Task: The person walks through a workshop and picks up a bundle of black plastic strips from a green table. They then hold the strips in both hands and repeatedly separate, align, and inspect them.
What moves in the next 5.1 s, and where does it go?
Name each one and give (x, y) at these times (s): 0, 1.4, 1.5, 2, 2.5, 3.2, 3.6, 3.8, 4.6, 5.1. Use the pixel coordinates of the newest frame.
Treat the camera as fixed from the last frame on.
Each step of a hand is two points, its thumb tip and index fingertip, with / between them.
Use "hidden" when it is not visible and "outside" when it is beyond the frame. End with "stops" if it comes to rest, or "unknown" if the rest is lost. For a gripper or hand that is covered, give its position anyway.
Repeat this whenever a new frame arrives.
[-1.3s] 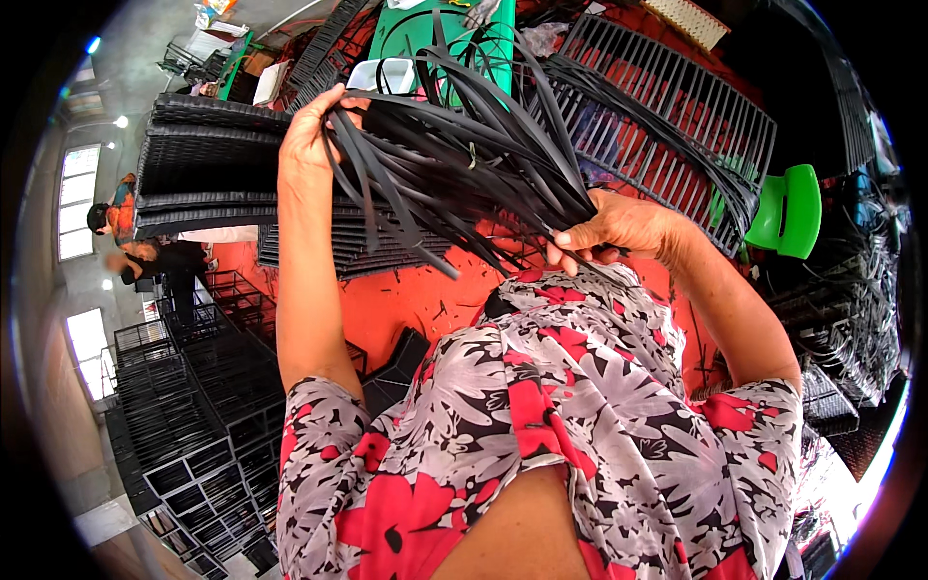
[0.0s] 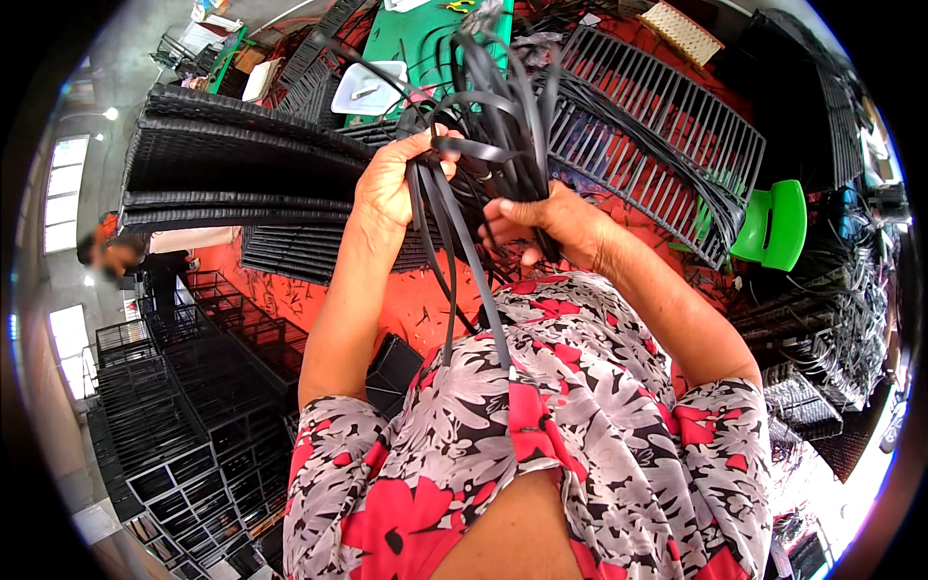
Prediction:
bundle of black plastic strips: (500, 145) (505, 159) (509, 160) (488, 160) (462, 143) (452, 157) (451, 153) (466, 153) (484, 157) (482, 138)
left hand: (431, 130)/(442, 130) (427, 128)/(445, 134) (423, 128)/(443, 136) (412, 121)/(429, 134) (395, 132)/(421, 146) (430, 144)/(448, 153) (381, 137)/(406, 143) (379, 138)/(401, 146) (391, 153)/(407, 151) (446, 157)/(456, 150)
right hand: (500, 201)/(493, 210) (539, 213)/(542, 237) (550, 201)/(552, 226) (486, 232)/(496, 240) (466, 198)/(474, 217) (448, 202)/(452, 208) (471, 202)/(468, 205) (495, 174)/(496, 185) (554, 113)/(562, 144) (498, 158)/(513, 206)

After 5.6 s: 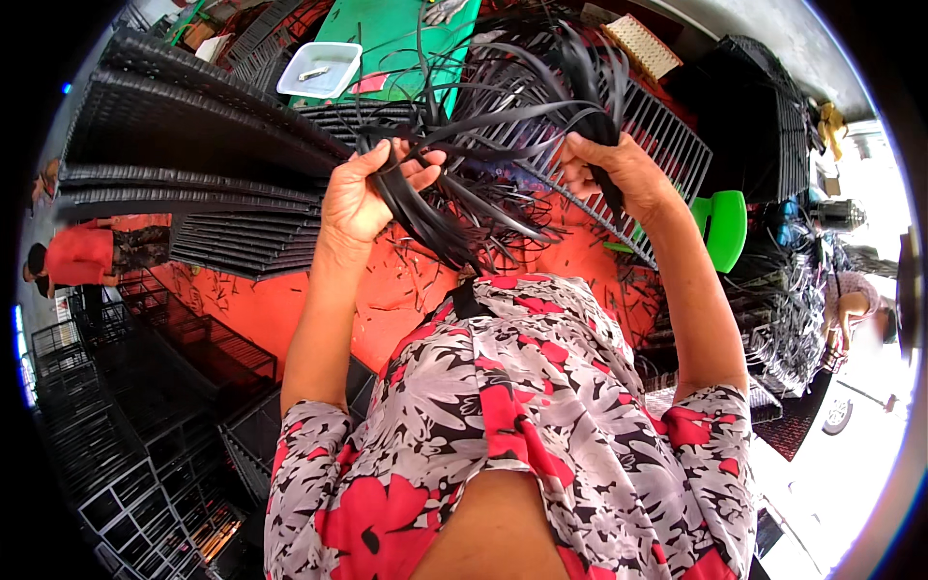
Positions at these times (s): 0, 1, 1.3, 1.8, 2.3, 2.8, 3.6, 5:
bundle of black plastic strips: (500, 145) (489, 164) (513, 153) (483, 147) (437, 181) (467, 196) (502, 178) (518, 137)
left hand: (381, 142)/(397, 141) (341, 129)/(357, 123) (359, 133)/(381, 126) (374, 127)/(403, 125) (326, 170)/(339, 167) (329, 146)/(335, 145) (475, 186)/(479, 183) (490, 154)/(523, 176)
right hand: (571, 135)/(569, 155) (553, 228)/(555, 246) (586, 155)/(580, 173) (504, 141)/(497, 153) (457, 238)/(455, 251) (506, 240)/(502, 252) (494, 201)/(493, 207) (499, 157)/(496, 170)

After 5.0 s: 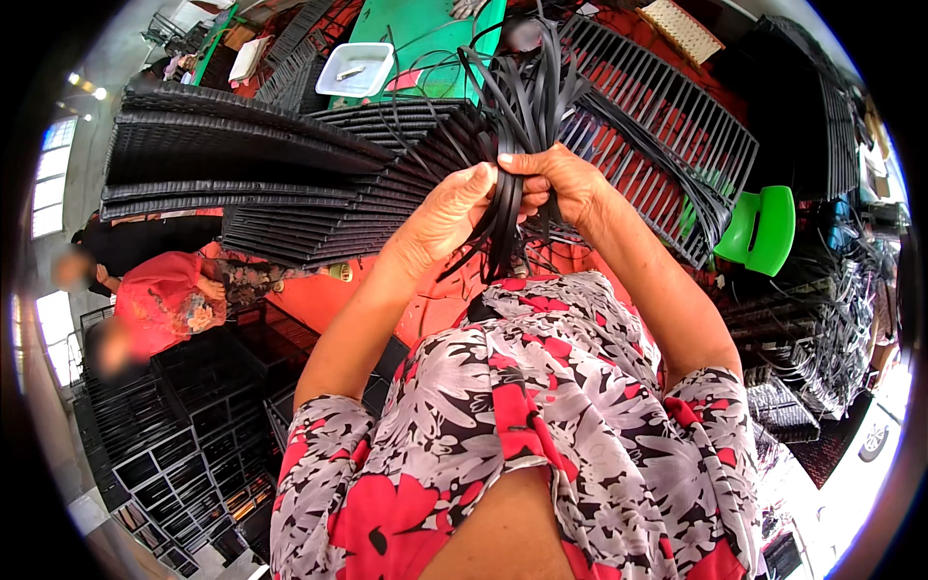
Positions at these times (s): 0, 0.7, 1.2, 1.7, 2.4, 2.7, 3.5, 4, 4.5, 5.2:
bundle of black plastic strips: (519, 138) (488, 135) (495, 119) (493, 140) (488, 146) (489, 140) (465, 149) (473, 156) (472, 160) (491, 154)
left hand: (483, 159)/(528, 177) (467, 152)/(500, 176) (481, 162)/(484, 156) (466, 145)/(479, 155) (481, 166)/(484, 161) (484, 152)/(482, 147) (449, 116)/(444, 120) (391, 98)/(398, 108) (393, 96)/(396, 104) (415, 87)/(421, 98)
right hand: (502, 158)/(501, 172) (475, 31)/(479, 37) (506, 57)/(499, 80) (500, 95)/(498, 107) (502, 84)/(499, 97) (482, 117)/(491, 126) (452, 192)/(464, 203) (490, 185)/(485, 191) (507, 165)/(501, 199) (516, 210)/(516, 207)

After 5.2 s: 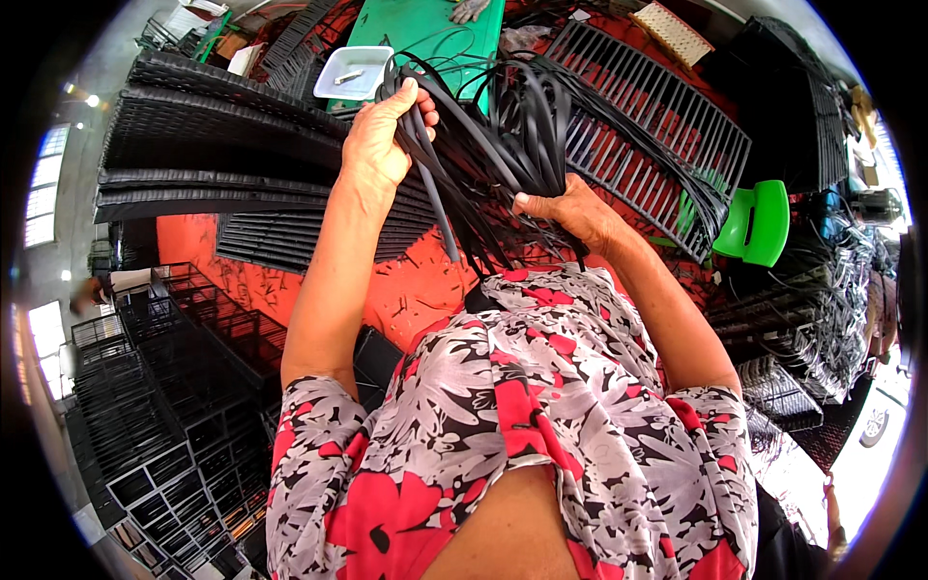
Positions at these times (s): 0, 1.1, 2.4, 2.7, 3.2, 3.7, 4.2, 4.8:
bundle of black plastic strips: (490, 148) (515, 150) (547, 148) (580, 153) (585, 137) (544, 147) (530, 153) (537, 154)
left hand: (413, 81)/(419, 93) (462, 61)/(468, 71) (452, 59)/(460, 76) (483, 73)/(480, 92) (542, 114)/(532, 122) (525, 101)/(509, 103) (490, 75)/(483, 88) (485, 71)/(480, 87)
right hand: (517, 204)/(516, 202) (497, 230)/(508, 219) (536, 198)/(538, 209) (566, 186)/(567, 200) (570, 175)/(549, 182) (540, 185)/(518, 187) (509, 230)/(526, 240) (542, 201)/(537, 219)

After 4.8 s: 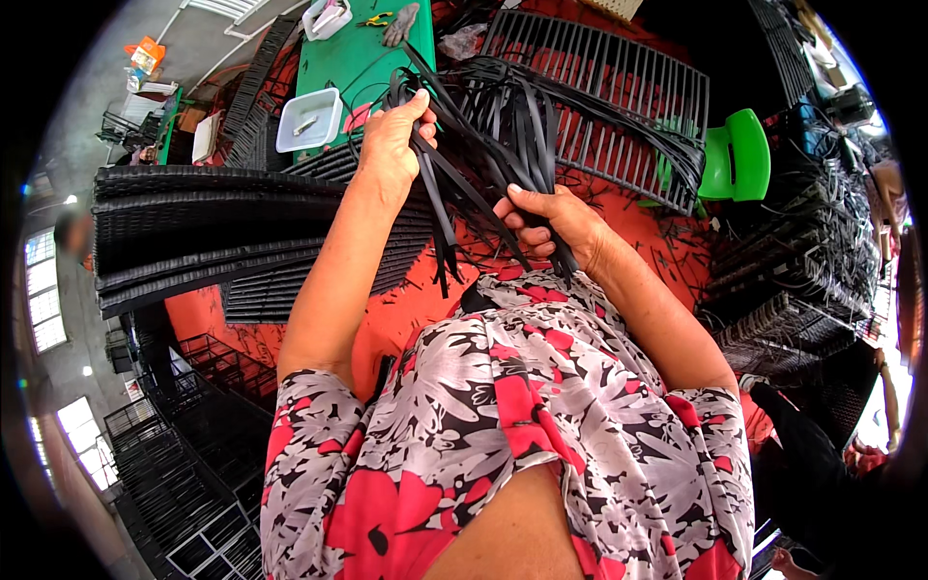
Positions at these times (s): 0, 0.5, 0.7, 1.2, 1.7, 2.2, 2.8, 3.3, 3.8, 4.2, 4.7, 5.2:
bundle of black plastic strips: (493, 152) (487, 150) (493, 151) (508, 147) (500, 153) (516, 141) (494, 144) (495, 144) (483, 145) (486, 142) (487, 145) (500, 146)
left hand: (425, 89)/(425, 104) (438, 82)/(437, 100) (452, 80)/(451, 105) (450, 110)/(463, 114) (437, 94)/(452, 104) (506, 163)/(511, 162) (466, 140)/(463, 146) (454, 141)/(451, 145) (465, 147)/(456, 156) (466, 152)/(460, 157) (468, 149)/(461, 154) (434, 131)/(477, 163)
right hand: (508, 195)/(509, 214) (474, 199)/(484, 215) (486, 194)/(493, 206) (524, 171)/(519, 184) (509, 203)/(515, 207) (512, 145)/(513, 149) (486, 196)/(485, 191) (491, 200)/(493, 194) (473, 198)/(458, 187) (478, 175)/(466, 177) (480, 192)/(464, 191) (485, 167)/(482, 182)

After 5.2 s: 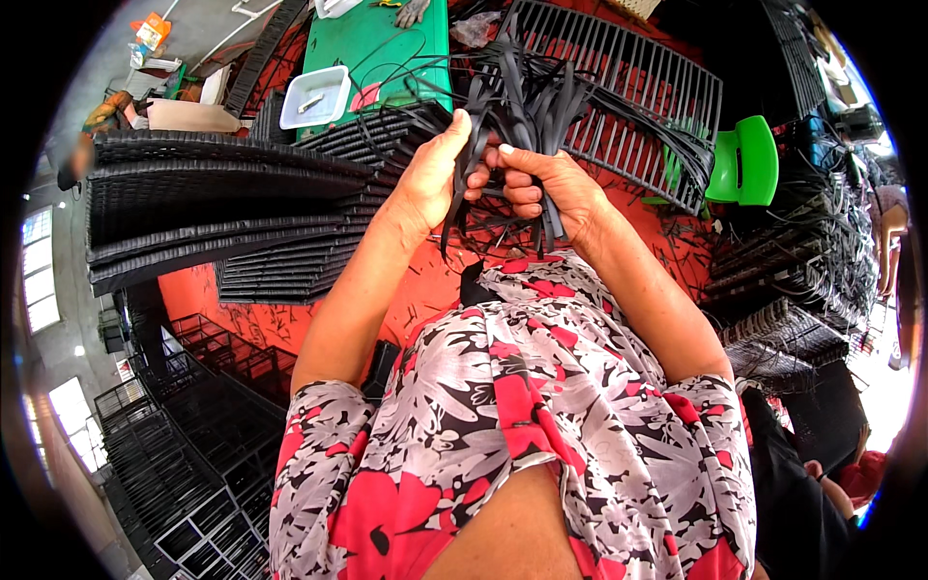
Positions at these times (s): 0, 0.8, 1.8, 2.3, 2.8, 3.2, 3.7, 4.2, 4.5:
bundle of black plastic strips: (522, 128) (514, 133) (481, 127) (490, 113) (482, 111) (485, 121) (483, 126) (476, 134) (481, 128)
left hand: (454, 107)/(496, 144) (490, 166)/(503, 168) (407, 57)/(439, 62) (456, 142)/(489, 159) (492, 172)/(498, 176) (458, 129)/(460, 139) (417, 112)/(432, 121) (408, 103)/(418, 112) (403, 95)/(422, 103)
right hand: (506, 147)/(502, 163) (518, 165)/(520, 172) (458, 186)/(479, 188) (476, 134)/(483, 150) (469, 134)/(478, 150) (475, 166)/(479, 185) (486, 176)/(481, 175) (483, 182)/(482, 188) (502, 157)/(497, 173)

